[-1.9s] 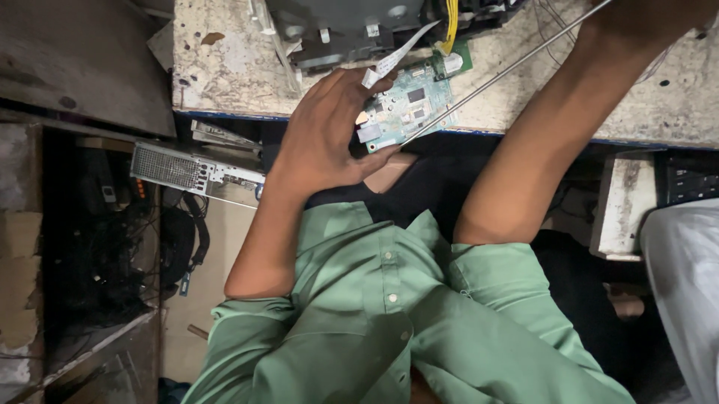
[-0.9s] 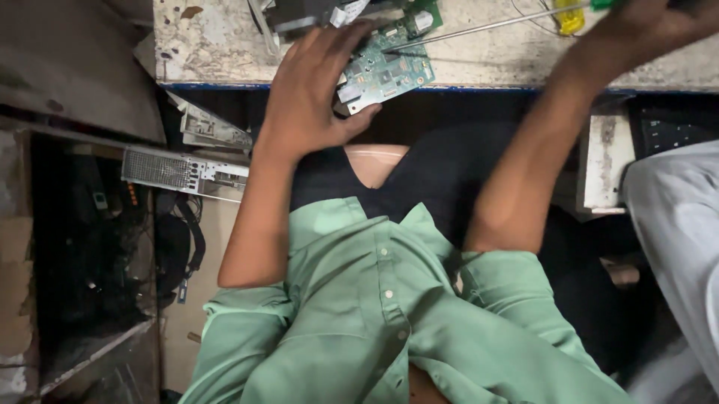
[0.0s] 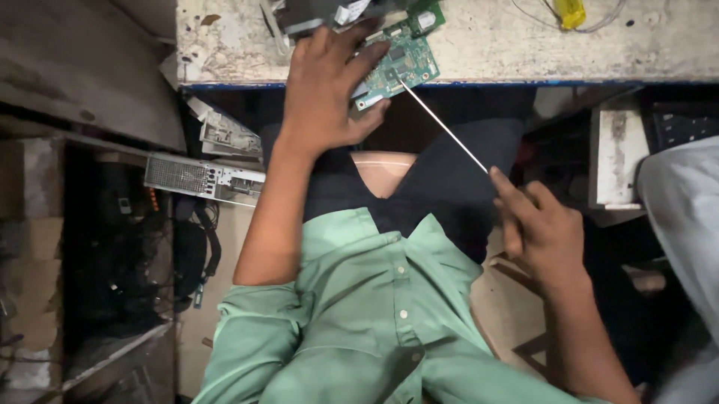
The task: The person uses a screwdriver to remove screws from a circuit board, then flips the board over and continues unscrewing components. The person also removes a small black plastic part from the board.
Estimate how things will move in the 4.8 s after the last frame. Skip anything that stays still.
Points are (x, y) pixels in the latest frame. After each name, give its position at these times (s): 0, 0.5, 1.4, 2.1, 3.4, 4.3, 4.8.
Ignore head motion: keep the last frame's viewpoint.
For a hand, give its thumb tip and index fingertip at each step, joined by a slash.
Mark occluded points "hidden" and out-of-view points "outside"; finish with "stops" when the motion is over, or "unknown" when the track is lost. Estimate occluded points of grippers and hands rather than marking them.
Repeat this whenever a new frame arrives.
green circuit board: (392, 65) (396, 67) (400, 70) (400, 70) (398, 68) (401, 71) (406, 79)
long green-handled screwdriver: (470, 154) (480, 165) (466, 186) (479, 173) (475, 175) (484, 171) (458, 151)
left hand: (383, 104)/(384, 42) (388, 107)/(390, 43) (397, 109)/(375, 63) (400, 104)/(371, 53) (398, 102)/(362, 58) (396, 110)/(364, 64) (407, 118)/(367, 67)
right hand: (503, 201)/(493, 169) (511, 210)/(502, 181) (494, 250)/(484, 204) (511, 221)/(501, 188) (515, 241)/(494, 195) (540, 269)/(511, 204) (479, 220)/(465, 160)

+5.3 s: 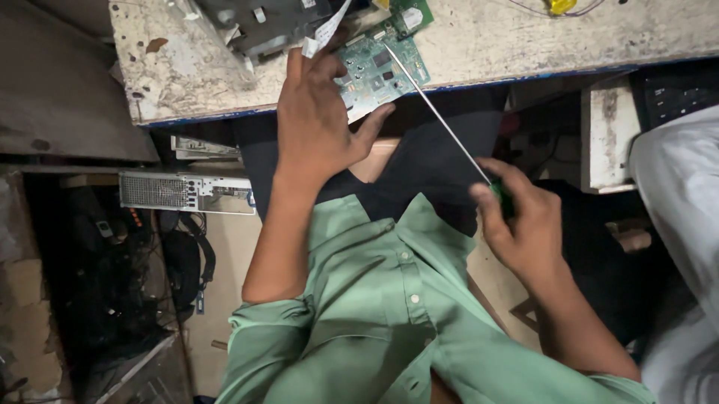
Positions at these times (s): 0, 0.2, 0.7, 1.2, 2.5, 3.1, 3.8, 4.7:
long green-handled screwdriver: (463, 149) (498, 110) (425, 42) (423, 41) (458, 24) (494, 16) (487, 19) (518, 7)
left hand: (390, 107)/(337, 71) (390, 107)/(342, 68) (386, 113)/(340, 50) (389, 113)/(340, 63) (388, 113)/(345, 67) (389, 114)/(341, 68) (390, 115)/(342, 71) (393, 118)/(389, 67)
right hand: (482, 189)/(482, 167) (475, 157)/(497, 156) (413, 100)/(449, 75) (402, 95)/(440, 76) (426, 72)/(454, 66) (419, 63)/outside (428, 64)/(475, 1) outside

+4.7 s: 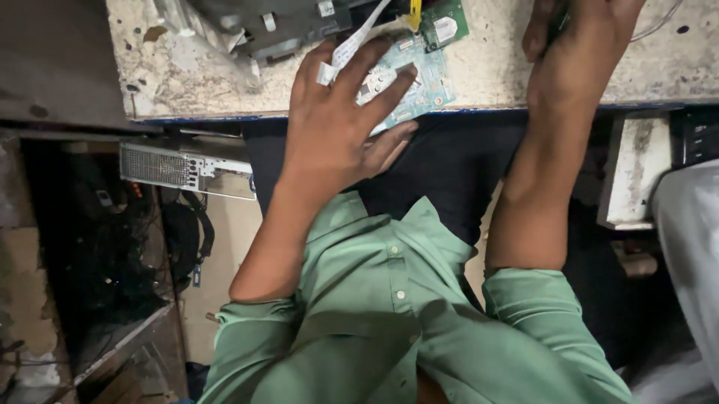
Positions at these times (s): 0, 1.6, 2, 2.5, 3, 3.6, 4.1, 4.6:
green circuit board: (402, 81) (393, 67) (369, 52) (360, 41) (394, 63) (410, 82) (410, 78) (407, 73)
long green-handled screwdriver: (559, 16) hidden hidden hidden hidden hidden hidden outside
left hand: (408, 127)/(410, 74) (390, 104)/(393, 73) (359, 103)/(357, 72) (349, 93)/(343, 64) (396, 99)/(376, 43) (391, 93)/(399, 73) (424, 101)/(415, 64) (417, 86)/(419, 70)

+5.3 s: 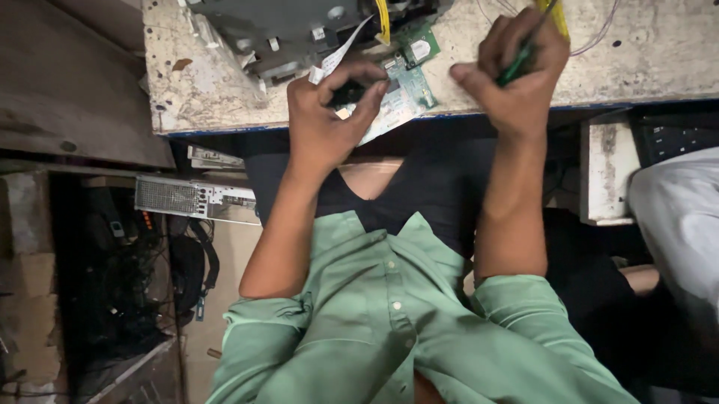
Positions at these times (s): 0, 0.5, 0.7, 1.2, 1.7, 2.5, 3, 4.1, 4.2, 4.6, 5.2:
long green-handled screwdriver: (539, 22) (401, 46) (395, 50) (518, 21) (520, 18) (496, 48) (499, 41) (458, 36) (455, 36) (480, 20) (513, 15)
left hand: (381, 84)/(378, 75) (378, 92)/(375, 63) (372, 88)/(370, 57) (374, 109)/(374, 71) (400, 136)/(403, 87) (398, 135)/(394, 78) (392, 114)/(376, 63) (384, 96)/(383, 84) (385, 95)/(384, 85) (348, 79)/(363, 54) (341, 80)/(344, 62)
right hand: (458, 59)/(498, 50) (394, 95)/(432, 99) (386, 93)/(423, 94) (436, 74)/(479, 85) (446, 67)/(488, 75) (452, 57)/(461, 52) (437, 58)/(482, 65) (403, 95)/(451, 83) (402, 97)/(449, 84) (423, 62)/(450, 59) (461, 36)/(451, 26)

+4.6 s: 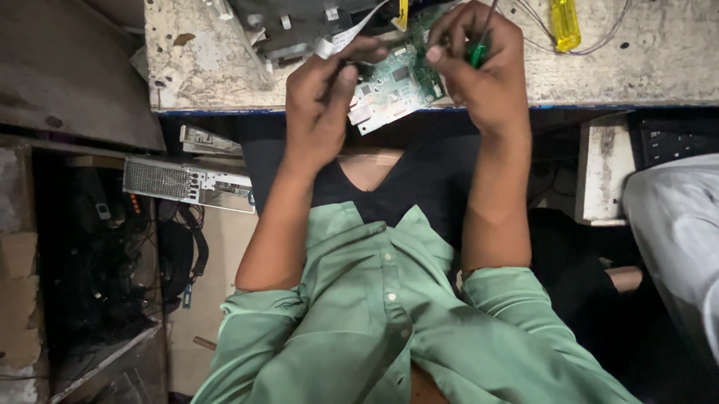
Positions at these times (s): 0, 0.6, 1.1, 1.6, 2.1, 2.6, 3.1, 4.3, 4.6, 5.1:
green circuit board: (394, 86) (394, 87) (394, 87) (390, 91) (394, 86) (395, 86) (395, 87) (448, 120) (446, 84) (440, 102)
long green-handled screwdriver: (491, 13) (524, 11) (487, 10) (425, 19) (459, 11) (512, 8) (509, 10) outside (551, 2) outside
left hand: (355, 66)/(373, 41) (348, 67)/(351, 48) (349, 74)/(354, 53) (371, 79)/(371, 62) (393, 102)/(395, 71) (407, 128)/(405, 97) (406, 130)/(396, 105) (404, 211)/(410, 154) (440, 127)/(409, 107) (456, 159)/(402, 137)
right hand: (431, 54)/(458, 52) (471, 29)/(461, 18) (437, 49)/(431, 37) (421, 62)/(408, 53) (424, 57)/(419, 43) (452, 45)/(446, 33) (447, 43)/(444, 31) (488, 33)/(488, 23) (496, 60)/(502, 27) (505, 48)/(488, 26)

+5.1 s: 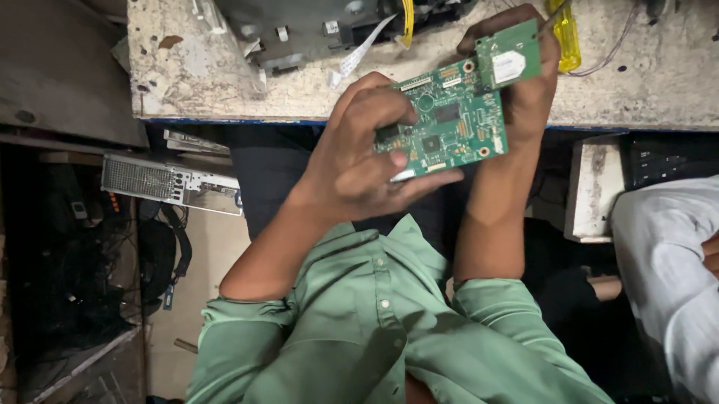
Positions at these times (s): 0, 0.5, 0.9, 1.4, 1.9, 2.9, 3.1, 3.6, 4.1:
green circuit board: (440, 120) (432, 149) (418, 132) (395, 97) (400, 99) (400, 88) (402, 88) stops
long green-handled screwdriver: (555, 16) (569, 16) (587, 35) (586, 46) (573, 57) (664, 43) (590, 78) (515, 137) (534, 179)
left hand: (453, 175)/(402, 159) (445, 201)/(412, 213) (427, 180)/(403, 174) (413, 139)/(392, 76) (411, 146)/(393, 81) (412, 127)/(401, 46) (409, 120)/(398, 41) (415, 113)/(384, 30) (413, 119)/(383, 29)
right hand: (504, 65)/(488, 41) (502, 42)/(505, 22) (506, 72)/(509, 49) (492, 64)/(506, 39) (458, 78)/(467, 59) (597, 60)/(663, 15) (577, 114)/(619, 67) (536, 182)/(556, 168) (589, 215)/(656, 204)

